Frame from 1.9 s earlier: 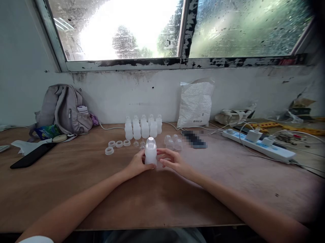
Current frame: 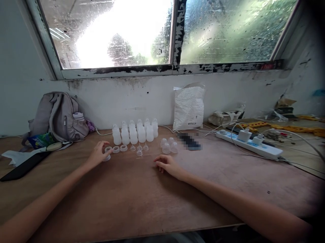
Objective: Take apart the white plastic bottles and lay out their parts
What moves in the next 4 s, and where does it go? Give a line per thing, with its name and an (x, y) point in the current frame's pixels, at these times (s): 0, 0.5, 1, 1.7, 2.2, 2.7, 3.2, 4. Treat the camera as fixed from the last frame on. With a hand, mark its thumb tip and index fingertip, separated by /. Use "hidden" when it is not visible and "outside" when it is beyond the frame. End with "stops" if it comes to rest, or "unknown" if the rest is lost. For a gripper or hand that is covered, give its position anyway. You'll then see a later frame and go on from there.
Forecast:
white plastic screw ring: (106, 157) (125, 152) (135, 157) (138, 162) (139, 163) (138, 162) (138, 163) (139, 159)
clear silicone nipple: (140, 153) (139, 151) (142, 159) (140, 160) (139, 161) (138, 160) (138, 161) (139, 157)
left hand: (112, 149)/(109, 144) (130, 153)/(125, 148) (139, 159)/(138, 151) (142, 165)/(143, 157) (140, 158)/(140, 158) (139, 157)/(139, 157) (137, 155)/(137, 156) (139, 162)/(141, 155)
right hand: (156, 163)/(154, 162) (139, 152)/(140, 150) (141, 164)/(142, 163) (148, 161)/(141, 156) (139, 169)/(138, 159) (138, 167)/(137, 159) (138, 167)/(136, 159) (143, 161)/(141, 155)

